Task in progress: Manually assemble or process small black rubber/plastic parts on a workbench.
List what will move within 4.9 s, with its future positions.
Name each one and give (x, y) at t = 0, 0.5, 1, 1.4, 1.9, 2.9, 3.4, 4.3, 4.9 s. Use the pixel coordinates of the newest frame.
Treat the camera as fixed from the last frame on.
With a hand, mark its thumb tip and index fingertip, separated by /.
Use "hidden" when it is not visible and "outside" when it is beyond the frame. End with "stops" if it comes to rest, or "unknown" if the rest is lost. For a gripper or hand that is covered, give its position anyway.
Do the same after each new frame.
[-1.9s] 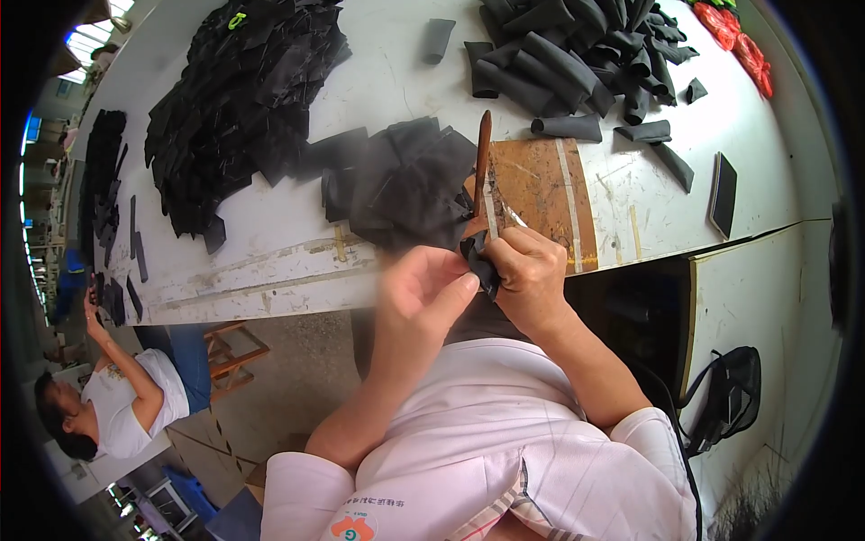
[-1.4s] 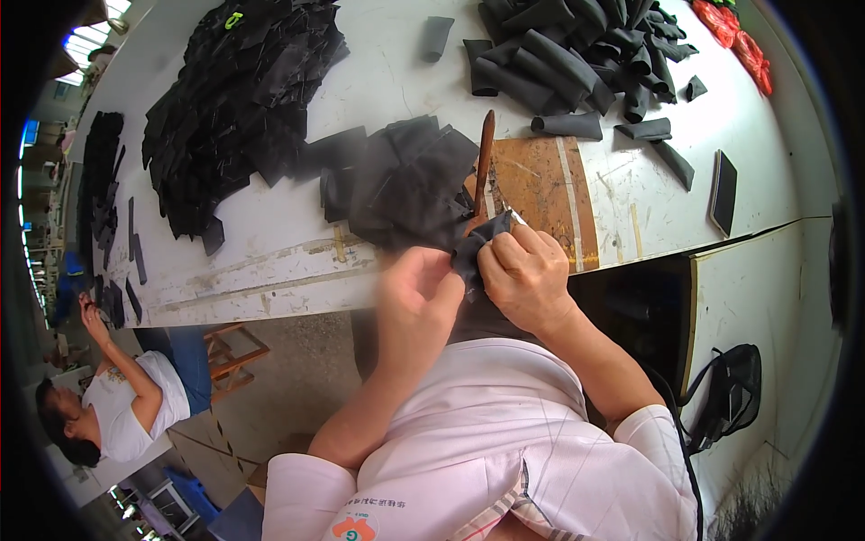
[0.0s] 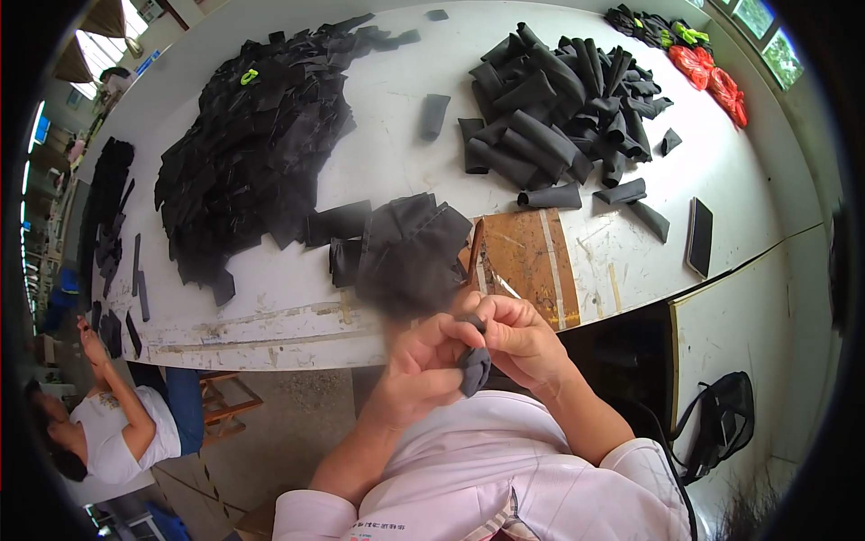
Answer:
black fabric sleeve: (473, 360) (474, 296) (460, 237) (466, 240) (475, 250) (480, 238) (488, 251) (616, 72) (597, 121)
black fabric sleeve: (338, 223) (338, 223) (338, 223) (338, 223) (338, 223) (338, 223) (338, 223) (348, 219) (421, 310)
left hand: (470, 368)/(474, 331) (448, 290)/(452, 260) (433, 231)/(453, 195) (425, 239)/(443, 205) (465, 246)/(458, 216) (500, 251)/(493, 237) (481, 233)/(481, 215) (333, 214)/(326, 197) (400, 317)/(384, 296)
right hand: (483, 317)/(486, 326) (496, 267)/(503, 282) (484, 198)/(488, 238) (473, 212)/(476, 241) (475, 226)/(480, 244) (470, 274)/(482, 272) (469, 277)/(480, 269) (602, 106)/(552, 137) (422, 334)/(431, 311)

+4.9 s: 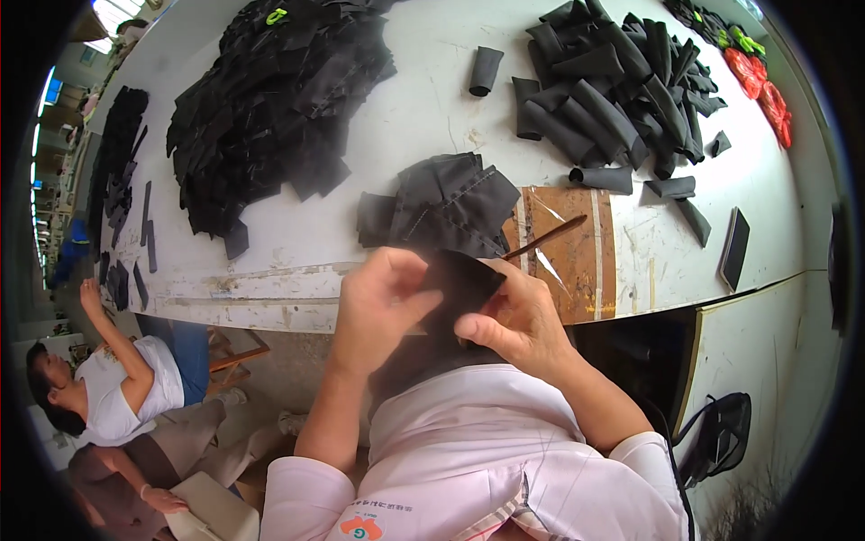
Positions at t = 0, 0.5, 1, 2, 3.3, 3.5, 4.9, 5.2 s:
black fabric sleeve: (459, 287) (505, 301) (505, 306) (518, 291) (495, 300) (494, 324) (500, 330) (506, 358)
left hand: (434, 291)/(419, 266) (478, 313)/(474, 304) (485, 312)/(482, 305) (486, 306)/(486, 298) (447, 307)/(446, 276) (457, 317)/(453, 277) (476, 319)/(502, 281) (478, 343)/(492, 314)
right hand: (461, 317)/(470, 289) (491, 297)/(505, 291) (514, 315)/(523, 306) (516, 313)/(527, 309) (484, 299)/(485, 315) (492, 304)/(491, 317) (528, 298)/(517, 312) (513, 312)/(502, 326)

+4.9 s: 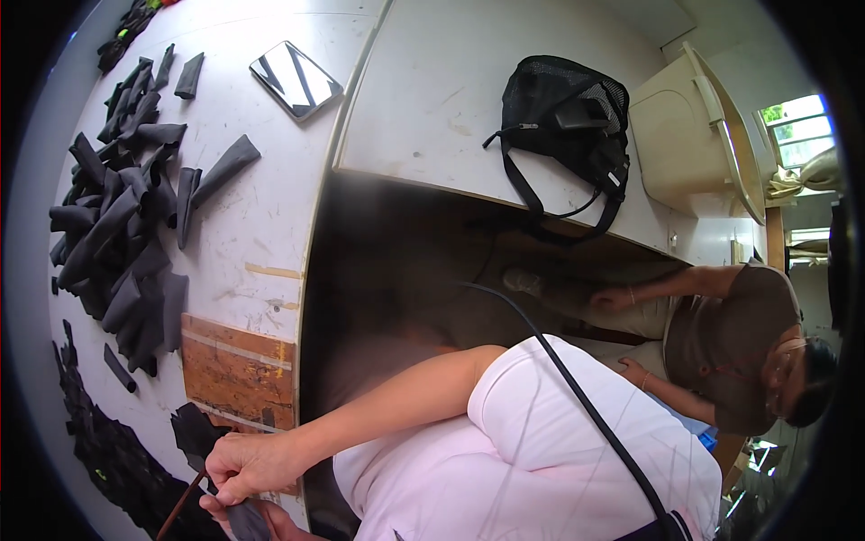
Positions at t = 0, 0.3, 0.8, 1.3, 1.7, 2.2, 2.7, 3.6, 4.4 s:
black fabric sleeve: (247, 521) (274, 519) outside (176, 506) (182, 483) (185, 491) (177, 457) hidden hidden
black fabric sleeve: (211, 512) (211, 512) (211, 512) (211, 512) (211, 512) (211, 512) (211, 512) (213, 494) (198, 525)
left hand: (254, 510)/(229, 486) (273, 512)/(246, 507) outside/(163, 518) (180, 512)/(152, 484) (183, 502)/(159, 491) (178, 514)/(168, 497) (179, 470)/(171, 470) (202, 495)/(193, 497) outside
right hand: (224, 502)/(242, 496) (238, 505)/(257, 501) (175, 529)/(189, 508) (160, 496)/(180, 488) (170, 465)/(189, 454) (216, 480)/(200, 458) (211, 471)/(212, 456) (91, 473)/(119, 466) (248, 489)/(266, 475)

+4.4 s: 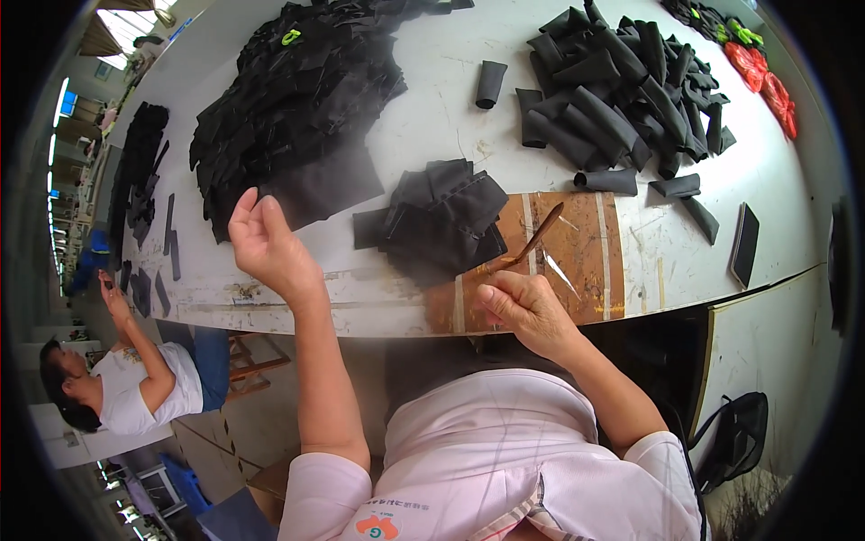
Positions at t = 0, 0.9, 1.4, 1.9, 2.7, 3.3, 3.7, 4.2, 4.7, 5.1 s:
black fabric sleeve: (322, 187) (465, 268) (476, 318) (500, 373) (469, 283) (486, 289) (507, 330) (530, 210) (529, 235) (535, 231)
left hand: (271, 200)/(259, 190) (406, 252)/(401, 234) (466, 294)/(473, 286) (457, 343)/(468, 338) (463, 314)/(459, 307) (450, 300)/(452, 279) (504, 341)/(510, 296) (496, 200)/(527, 155) (508, 230)/(511, 195) (499, 232)/(513, 196)
right hand: (479, 291)/(484, 306) (474, 284)/(491, 278) (475, 339)/(496, 317) (481, 383)/(510, 354) (488, 320)/(482, 303) (491, 310)/(487, 312) (522, 306)/(520, 312) (559, 171)/(557, 211) (534, 204)/(535, 238) (537, 204)/(536, 236)

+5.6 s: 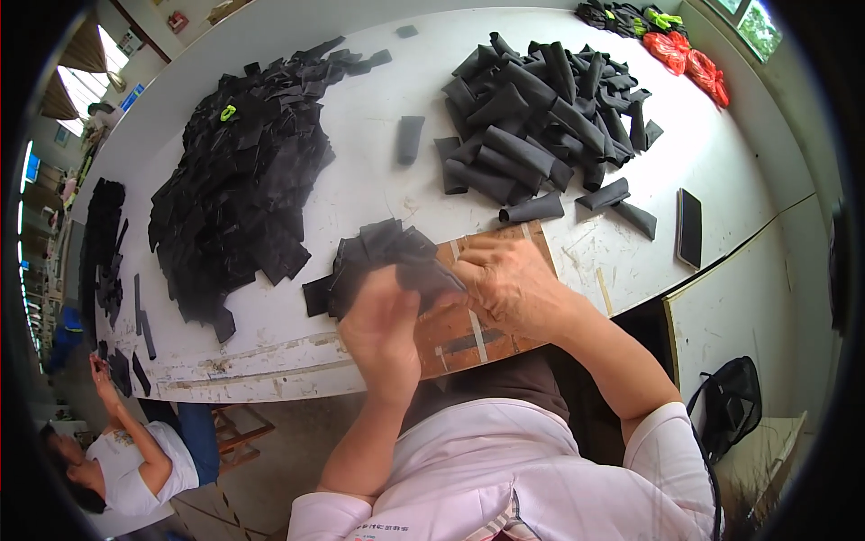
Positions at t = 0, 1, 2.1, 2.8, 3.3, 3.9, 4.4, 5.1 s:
black fabric sleeve: (430, 280) (471, 279) hidden hidden hidden hidden hidden hidden
black fabric sleeve: (318, 295) (318, 295) (284, 276) (451, 410) (442, 399) (393, 341) (407, 339) (439, 366)
left hand: (414, 294)/(416, 284) (457, 280)/(456, 254) (272, 294)/(264, 292) (419, 418)/(431, 428) (413, 385)/(416, 370) (403, 361)/(402, 358) (401, 357)/(391, 336) (432, 376)/(422, 337)
right hand: (469, 299)/(457, 273) (451, 302)/(473, 293) (465, 326)/(467, 327) (439, 398)/(411, 370) (439, 388)/(446, 385) (425, 363)/(427, 345) (426, 346)/(422, 333) (452, 343)/(454, 350)

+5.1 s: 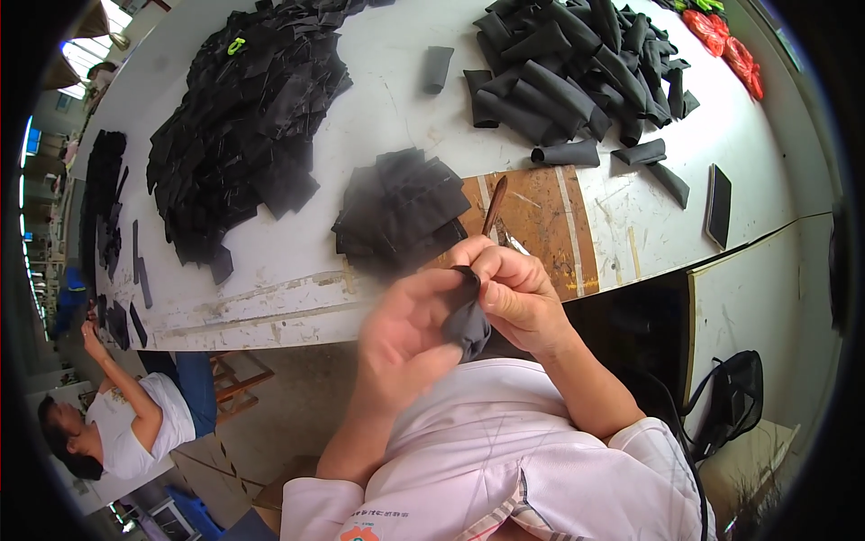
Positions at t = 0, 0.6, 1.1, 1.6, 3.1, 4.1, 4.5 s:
black fabric sleeve: (466, 318) (490, 219) (483, 206) (472, 202) (468, 219) hidden hidden
black fabric sleeve: hidden hidden hidden hidden hidden (391, 223) (428, 227)
left hand: (456, 328)/(449, 282) (448, 206)/(484, 153) (477, 206)/(461, 165) (491, 220)/(493, 202) (431, 193)/(444, 182) (354, 171)/(346, 161) (377, 292)/(371, 261)
right hand: (484, 291)/(483, 300) (529, 144)/(526, 194) (488, 180)/(492, 210) (480, 262)/(498, 229) (477, 262)/(508, 242) (402, 279)/(415, 262) (417, 236)/(409, 260)

